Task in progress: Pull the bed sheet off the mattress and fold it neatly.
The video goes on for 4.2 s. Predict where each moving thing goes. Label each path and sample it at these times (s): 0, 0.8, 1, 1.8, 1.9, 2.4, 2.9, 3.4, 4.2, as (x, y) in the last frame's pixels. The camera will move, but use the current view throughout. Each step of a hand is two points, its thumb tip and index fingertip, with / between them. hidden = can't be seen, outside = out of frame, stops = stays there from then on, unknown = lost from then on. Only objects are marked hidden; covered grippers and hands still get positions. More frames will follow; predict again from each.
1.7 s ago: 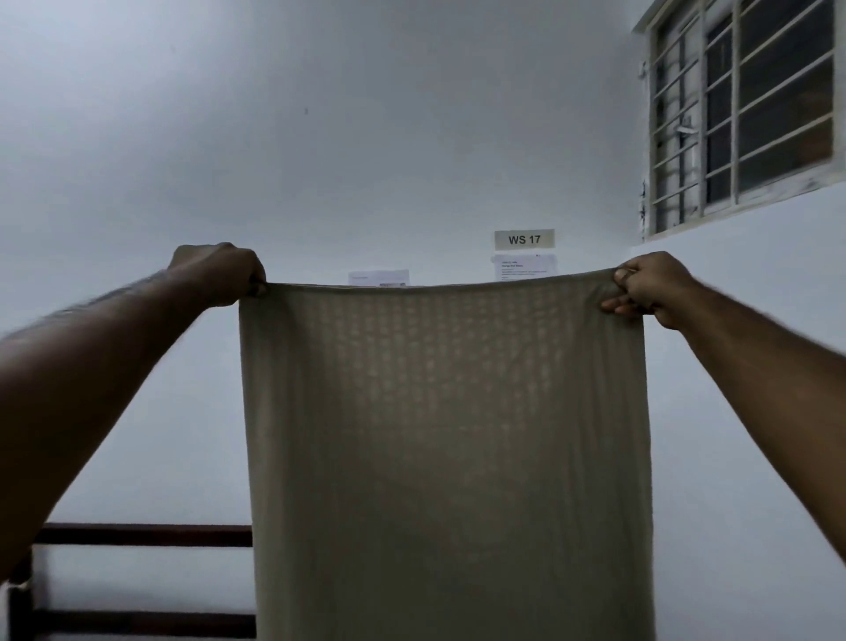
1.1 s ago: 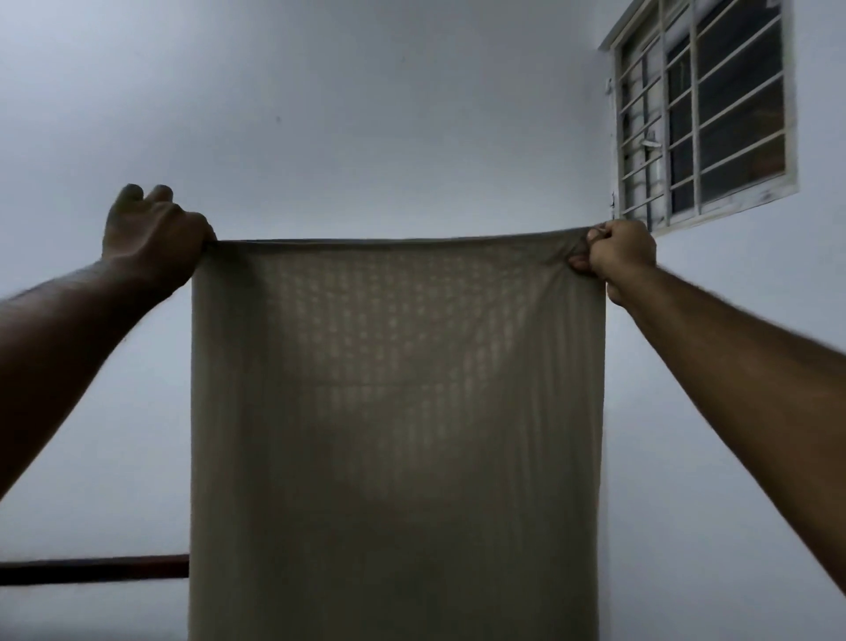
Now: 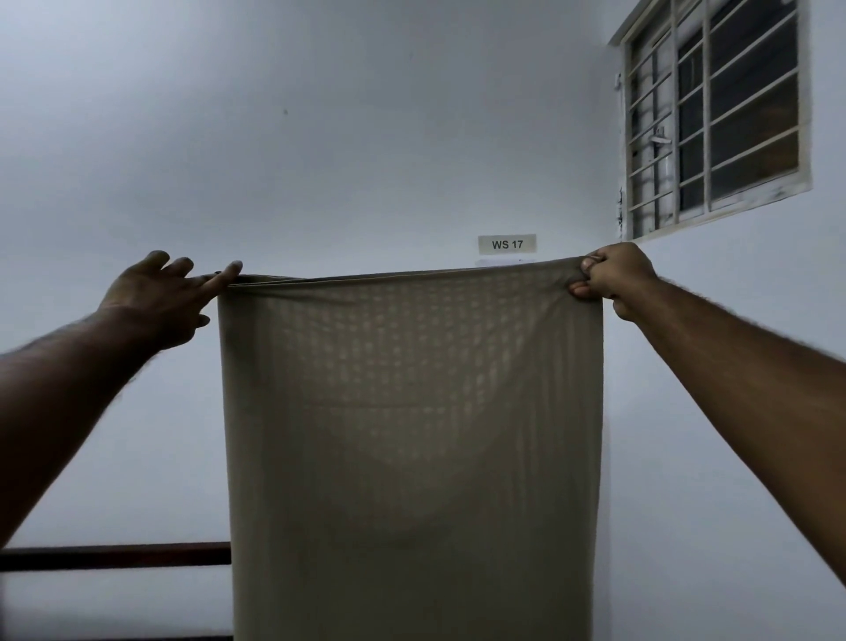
khaki bed sheet: (412, 456) (426, 521) (423, 540) outside outside outside outside outside outside
left hand: (225, 316)/(249, 263) (239, 377)/(220, 389) (220, 375)/(222, 393) (294, 433)/(280, 435) (323, 454)/(311, 448) (420, 540)/(416, 555) outside outside outside
right hand: (587, 261)/(581, 269) (600, 319)/(592, 326) (604, 334)/(595, 336) (561, 432)/(550, 423) (530, 446)/(519, 440) (462, 522)/(440, 519) outside outside outside

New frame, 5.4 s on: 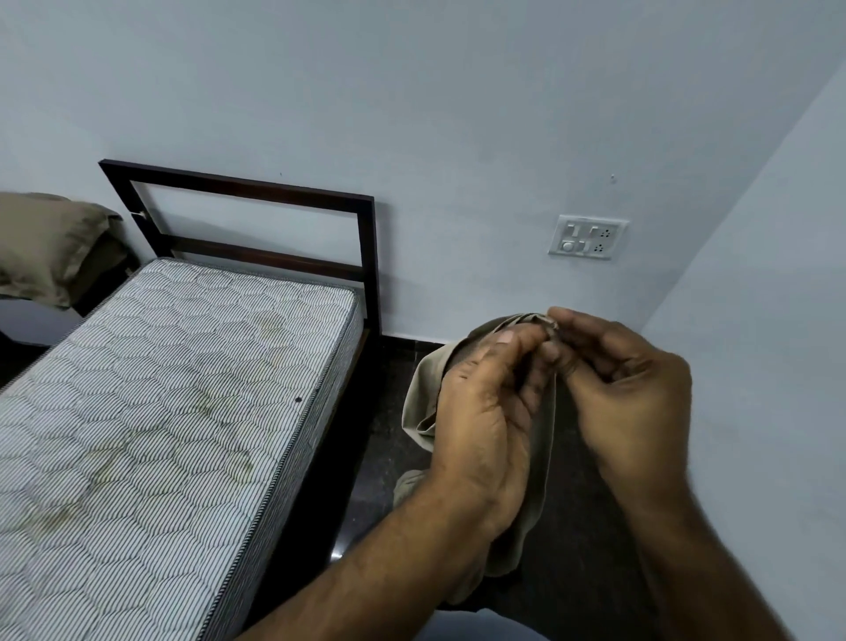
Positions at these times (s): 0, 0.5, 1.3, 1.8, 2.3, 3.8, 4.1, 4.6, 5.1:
khaki bed sheet: (538, 456) (502, 469) (500, 473) (504, 476) (521, 470) (474, 462) (470, 470) (465, 474) (479, 478)
left hand: (519, 340)/(543, 336) (532, 341)/(521, 332) (515, 340)/(534, 325) (538, 334)/(563, 323) (494, 346)/(497, 321) (361, 359)/(369, 353) (381, 383)/(371, 382) (341, 433)/(353, 405) (387, 493)/(421, 454)
right hand: (544, 346)/(555, 312) (586, 310)/(586, 289) (552, 350)/(553, 321) (571, 334)/(576, 308) (596, 333)/(602, 309) (552, 352)/(549, 335) (560, 356)/(553, 342) (539, 359)/(527, 347) (558, 337)/(549, 324)

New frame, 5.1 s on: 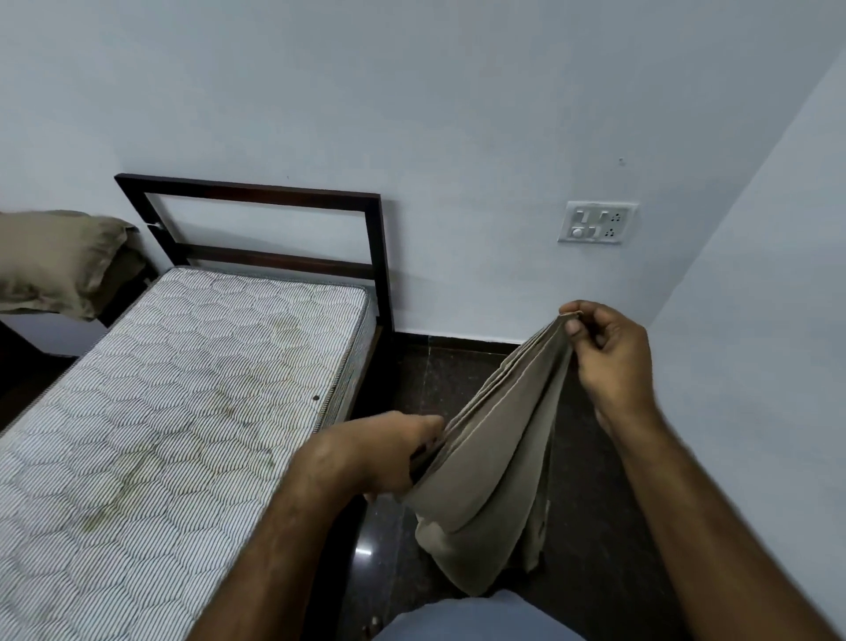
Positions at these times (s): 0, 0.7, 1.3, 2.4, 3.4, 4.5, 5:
khaki bed sheet: (496, 463) (544, 452) (548, 413) (269, 86) outside (348, 22) outside
left hand: (407, 480)/(438, 442) (499, 453)/(526, 455) (470, 353)/(475, 352) outside outside outside outside
right hand: (569, 321)/(560, 308) (613, 288)/(604, 273) (621, 230)/(605, 219) outside outside outside outside

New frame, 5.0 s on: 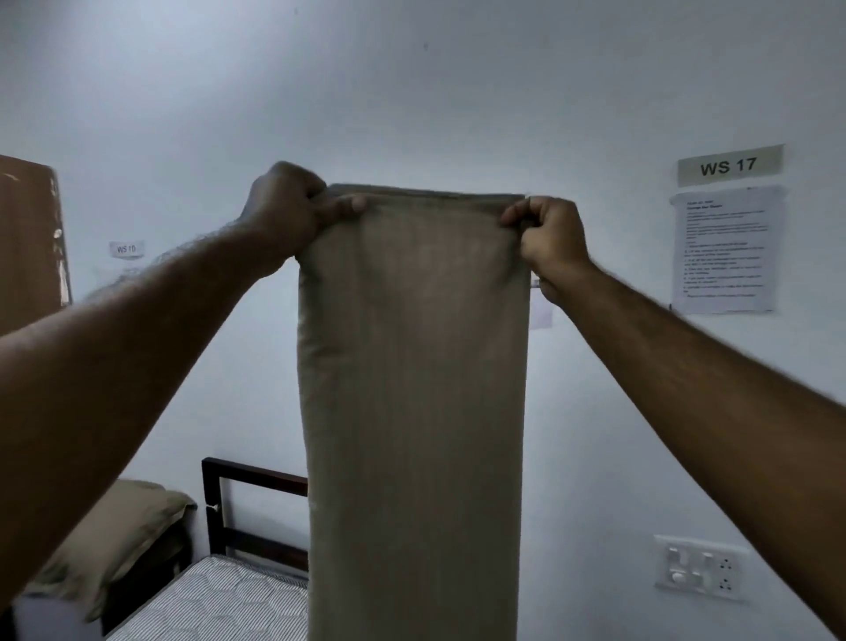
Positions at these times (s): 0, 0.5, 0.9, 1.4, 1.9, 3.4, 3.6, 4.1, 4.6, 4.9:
khaki bed sheet: (412, 416) (407, 461) (389, 488) (366, 534) (410, 632) outside outside outside outside outside
left hand: (370, 205)/(309, 216) (352, 237)/(332, 270) (320, 267)/(311, 315) (261, 489)/(292, 483) (296, 490)/(326, 499) outside (300, 637)/outside outside outside outside
right hand: (532, 245)/(498, 229) (491, 286)/(460, 275) (421, 337)/(435, 348) (369, 322)/(405, 352) (411, 371)/(397, 405) (535, 597)/(478, 575) outside outside outside outside

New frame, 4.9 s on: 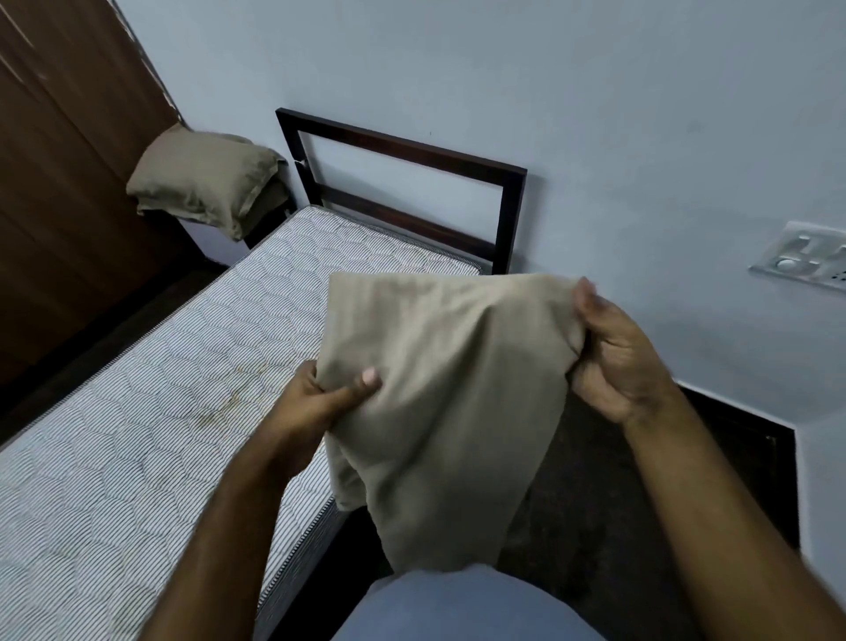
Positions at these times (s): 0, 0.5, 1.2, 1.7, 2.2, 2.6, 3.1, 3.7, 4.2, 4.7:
khaki bed sheet: (447, 403) (450, 422) (454, 413) (434, 427) (446, 413) (444, 430) (436, 451) (475, 501) (515, 610) outside
left hand: (375, 367)/(382, 366) (355, 338)/(373, 363) (351, 345)/(368, 340) (340, 341)/(376, 370) (363, 352)/(373, 366) (405, 359)/(409, 366) (369, 391)/(379, 404) (429, 502)/(394, 524) (424, 616)/(418, 624) outside
right hand: (575, 285)/(537, 286) (542, 313)/(522, 342) (534, 326)/(525, 322) (535, 325)/(513, 326) (552, 311)/(559, 302) (537, 366)/(533, 308) (532, 376)/(522, 360) (522, 440)/(510, 427) (568, 576)/(549, 546) outside

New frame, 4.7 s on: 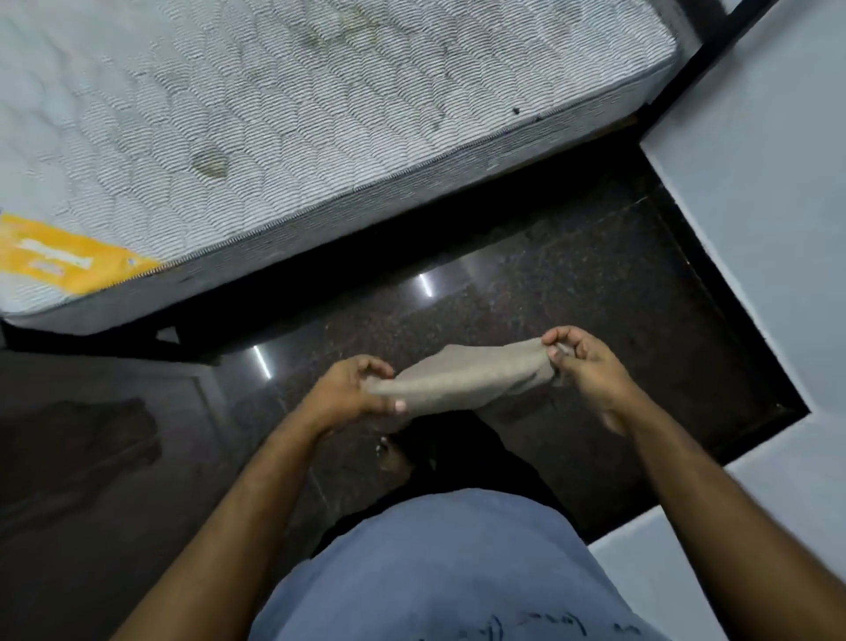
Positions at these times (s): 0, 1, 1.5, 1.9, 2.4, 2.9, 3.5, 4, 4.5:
khaki bed sheet: (463, 378) (427, 387) (409, 236) (312, 4) outside outside (212, 11) (253, 104) (256, 70)
left hand: (408, 414)/(392, 383) (368, 382)/(362, 379) (320, 211)/(299, 223) outside unknown
right hand: (547, 351)/(542, 346) (499, 352)/(499, 349) (476, 144)/(493, 155) outside outside outside (327, 57)/(319, 62) (356, 110)/(365, 108) (276, 1)/(273, 10)

